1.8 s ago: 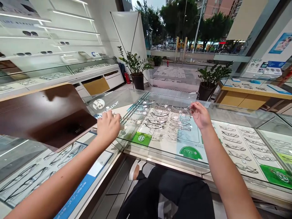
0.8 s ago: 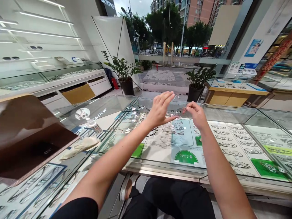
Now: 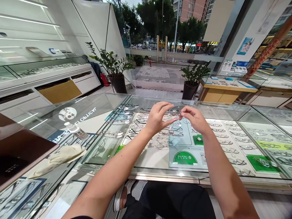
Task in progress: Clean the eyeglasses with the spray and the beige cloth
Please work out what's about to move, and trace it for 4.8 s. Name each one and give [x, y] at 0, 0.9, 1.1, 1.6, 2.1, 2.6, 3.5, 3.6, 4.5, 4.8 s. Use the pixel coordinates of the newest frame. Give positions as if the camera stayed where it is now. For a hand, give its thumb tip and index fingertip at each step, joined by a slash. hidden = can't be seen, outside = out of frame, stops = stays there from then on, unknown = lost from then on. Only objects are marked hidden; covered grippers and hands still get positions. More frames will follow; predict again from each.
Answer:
thin-framed eyeglasses: [176, 113] [173, 106] stops
left hand: [177, 120]/[174, 106] [170, 110]/[160, 100] [170, 110]/[160, 99] [171, 110]/[158, 101] [171, 110]/[157, 102] [172, 111]/[158, 102] [171, 110]/[158, 101] [170, 110]/[158, 101] stops
right hand: [181, 113]/[181, 117] [178, 113]/[187, 102] [178, 113]/[187, 102] [179, 112]/[187, 102] [179, 112]/[188, 103] [179, 113]/[187, 103] [179, 112]/[188, 103] [179, 112]/[188, 103] [179, 111]/[187, 103] [185, 109]/[189, 102]

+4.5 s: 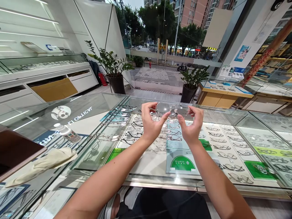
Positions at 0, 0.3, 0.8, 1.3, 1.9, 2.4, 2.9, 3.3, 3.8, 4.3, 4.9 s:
thin-framed eyeglasses: [173, 109] [173, 109] [173, 109] [173, 110] [173, 112] [174, 114] [174, 113] [170, 112] [169, 111] [117, 111] [117, 115]
left hand: [170, 113]/[157, 104] [169, 112]/[158, 103] [169, 114]/[159, 103] [169, 113]/[160, 102] [173, 119]/[171, 106] [175, 121]/[173, 107] [172, 116]/[170, 112] [174, 118]/[171, 120] [165, 114]/[164, 116] [109, 125]/[112, 126] [105, 132]/[110, 131]
right hand: [178, 116]/[187, 107] [185, 113]/[190, 106] [191, 108]/[186, 109] [189, 109]/[186, 106] [179, 115]/[177, 116] [179, 120]/[178, 121] [177, 116]/[177, 116] [172, 119]/[170, 116] [176, 121]/[176, 122] [179, 118]/[188, 127] [176, 121]/[187, 127]

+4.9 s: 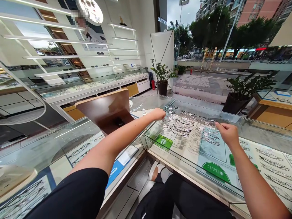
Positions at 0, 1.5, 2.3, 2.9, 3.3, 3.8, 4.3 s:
thin-framed eyeglasses: [168, 109] [212, 104] [215, 116] [217, 116] stops
left hand: [160, 118]/[162, 119] [210, 106]/[206, 108] [214, 119]/[210, 120] [210, 116]/[208, 118] [213, 118]/[209, 120] stops
right hand: [215, 124]/[227, 132] [225, 118]/[232, 130] [215, 119]/[214, 123] [231, 117]/[229, 114] [217, 118]/[217, 120] [217, 119]/[217, 123] [220, 121]/[223, 114]

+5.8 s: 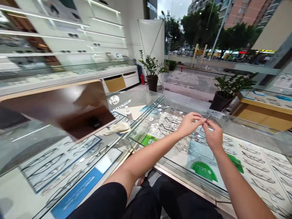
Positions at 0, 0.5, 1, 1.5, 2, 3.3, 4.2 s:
thin-framed eyeglasses: [206, 120] [202, 122] [201, 121] [202, 118] [206, 118] [220, 113] [215, 121]
small white spray bottle: [129, 114] [129, 114] [127, 113] [185, 100] [196, 115] [202, 120] [142, 103]
left hand: [205, 122]/[206, 121] [131, 113]/[117, 103] [130, 114]/[129, 110] [182, 89]/[188, 102] [200, 108]/[197, 119] [208, 118]/[199, 126] [145, 105]/[143, 104]
right hand: [202, 123]/[201, 120] [204, 124]/[201, 121] [204, 124]/[201, 122] [211, 119]/[206, 119] [207, 121]/[203, 124] [217, 118]/[214, 119] [220, 119]/[216, 121]

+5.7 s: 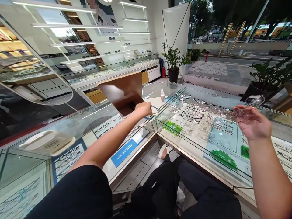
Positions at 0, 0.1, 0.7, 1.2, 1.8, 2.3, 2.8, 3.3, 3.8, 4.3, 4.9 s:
thin-framed eyeglasses: [249, 105] [248, 106] [245, 107] [242, 106] [229, 109] [243, 105] [240, 103] [236, 105] [234, 106] [232, 107] [232, 105]
beige cloth: [153, 111] [150, 111] [149, 112] [169, 110] [220, 109] [229, 104] [235, 104] [232, 106] [230, 106] [230, 106] [229, 104]
left hand: [154, 110]/[150, 107] [149, 115]/[146, 110] [144, 112]/[141, 115] [164, 100]/[161, 101] [213, 95]/[203, 102] [229, 94]/[223, 98] [231, 96]/[226, 102] [235, 102]/[228, 104] [238, 105]/[229, 104] [237, 107]/[236, 106] [236, 106]/[231, 107]
right hand: [252, 111]/[248, 110] [251, 111]/[248, 110] [249, 111]/[245, 110] [247, 110]/[242, 111] [246, 111]/[242, 113] [247, 110]/[241, 113] [238, 109]/[232, 112] [237, 109]/[231, 113] [232, 111]/[227, 116] [230, 111]/[224, 115] [230, 111]/[226, 114]

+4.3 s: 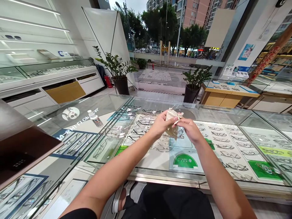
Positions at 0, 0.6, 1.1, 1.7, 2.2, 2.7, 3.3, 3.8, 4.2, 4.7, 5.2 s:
beige cloth: [172, 121] [171, 119] [172, 120] [170, 120] [170, 120] [169, 120] [167, 121] [166, 130] [165, 138] [170, 129] [174, 132]
left hand: [179, 117]/[179, 115] [178, 118]/[175, 117] [177, 117]/[175, 116] [178, 117]/[176, 117] [176, 116]/[176, 118] [175, 113]/[176, 118] [168, 107]/[171, 112] unknown
right hand: [175, 122]/[173, 127] [176, 122]/[173, 126] [177, 121]/[175, 125] [175, 122]/[173, 127] [173, 123]/[171, 128] [174, 123]/[172, 128] [187, 120]/[184, 124] [189, 126]/[189, 131] [182, 120]/[182, 124] [175, 114]/[175, 114] [178, 116]/[179, 117]

